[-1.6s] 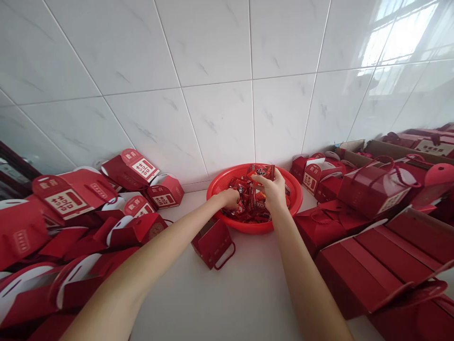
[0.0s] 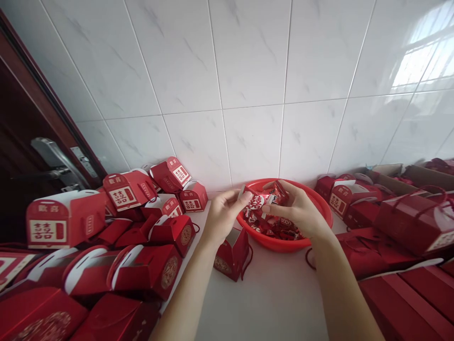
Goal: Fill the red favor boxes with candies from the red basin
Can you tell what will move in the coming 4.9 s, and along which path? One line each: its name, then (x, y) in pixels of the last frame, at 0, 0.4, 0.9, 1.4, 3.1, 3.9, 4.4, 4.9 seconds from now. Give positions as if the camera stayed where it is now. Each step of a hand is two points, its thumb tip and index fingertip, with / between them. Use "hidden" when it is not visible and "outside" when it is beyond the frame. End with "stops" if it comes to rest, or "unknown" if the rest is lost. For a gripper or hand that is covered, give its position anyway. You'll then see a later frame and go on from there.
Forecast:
small red favor box with gold emblem and cord handles: (231, 254) (231, 254) (231, 254) (231, 254) (228, 254) (239, 271) (248, 284) (256, 289)
bunch of red wrapped candies: (277, 194) (277, 196) (278, 192) (284, 192) (273, 198) (258, 218) (240, 242) (280, 240)
red and white candy packet: (258, 202) (257, 205) (256, 200) (260, 200) (249, 209) (242, 244) (232, 280) (262, 264)
left hand: (253, 193)/(254, 198) (257, 205)/(258, 199) (257, 200)/(257, 193) (256, 198)/(258, 195) (224, 238)/(224, 238) unknown
right hand: (263, 207)/(264, 193) (263, 210)/(265, 197) (266, 206)/(266, 187) (269, 206)/(271, 185) (261, 213)/(262, 194) (255, 242)/(244, 213) (246, 277)/(224, 246) (273, 259)/(263, 238)

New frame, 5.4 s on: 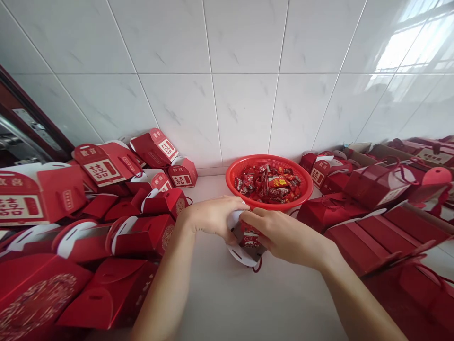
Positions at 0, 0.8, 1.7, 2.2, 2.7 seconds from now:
bunch of red wrapped candies: (252, 232) (256, 219) (253, 218) (256, 216) (252, 229)
right hand: (263, 234)/(242, 231) (264, 228)/(251, 220) (261, 221)/(248, 217) (261, 220)/(250, 216) (262, 230)/(252, 231)

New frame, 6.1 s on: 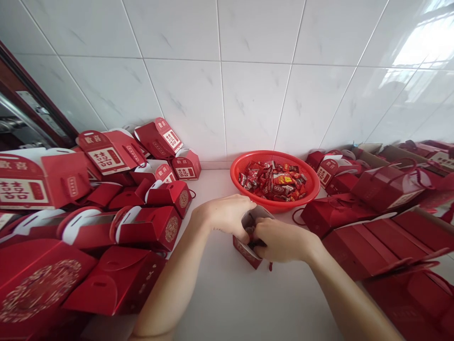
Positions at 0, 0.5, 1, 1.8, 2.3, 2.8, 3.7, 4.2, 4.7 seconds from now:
right hand: (261, 246)/(261, 253) (259, 230)/(262, 236) (257, 233)/(256, 236) (276, 226)/(258, 210) (264, 233)/(261, 212) (273, 228)/(275, 213) (256, 248)/(262, 229) (260, 242)/(261, 229) (261, 239)/(262, 231)

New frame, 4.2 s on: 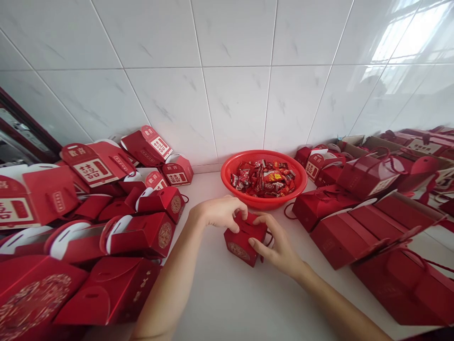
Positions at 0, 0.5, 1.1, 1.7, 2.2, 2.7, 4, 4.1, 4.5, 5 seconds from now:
small red favor box with gold emblem and cord handles: (245, 239) (245, 240) (246, 240) (245, 241) (246, 244) (247, 229) (262, 222) (263, 221) (263, 226) (259, 236)
left hand: (236, 231)/(242, 223) (236, 234)/(243, 226) (236, 235)/(242, 225) (242, 234)/(237, 218) (231, 218)/(231, 211) (238, 198)/(233, 189) (264, 213)/(259, 188) (263, 214)/(255, 196) (260, 228)/(252, 214) (252, 242)/(259, 220)
right hand: (251, 239)/(252, 227) (251, 236)/(252, 228) (253, 237)/(254, 223) (261, 223)/(262, 216) (280, 222)/(270, 208) (269, 208)/(265, 201) (251, 176)/(254, 171) (255, 179)/(255, 171) (251, 199)/(249, 183) (250, 218)/(244, 213)

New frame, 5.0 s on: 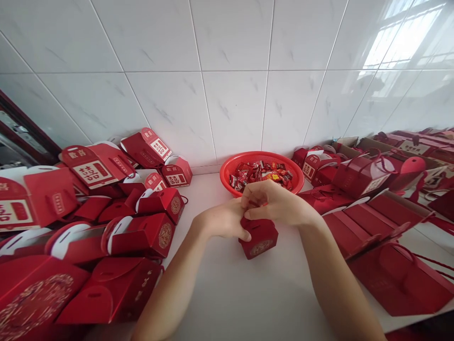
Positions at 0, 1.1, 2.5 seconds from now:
small red favor box with gold emblem and cord handles: (258, 234) (259, 223) (253, 186)
left hand: (251, 240)/(258, 219) (263, 226)/(269, 195) (252, 188)/(245, 151)
right hand: (249, 216)/(244, 212) (260, 187)/(265, 181) (242, 154)/(243, 145)

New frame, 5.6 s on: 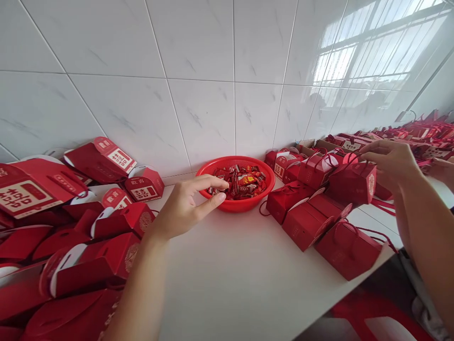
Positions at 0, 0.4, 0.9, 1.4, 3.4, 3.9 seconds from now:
left hand: (226, 195)/(230, 190) (227, 196)/(231, 192) (217, 192)/(223, 189) (210, 190)/(216, 186) unknown

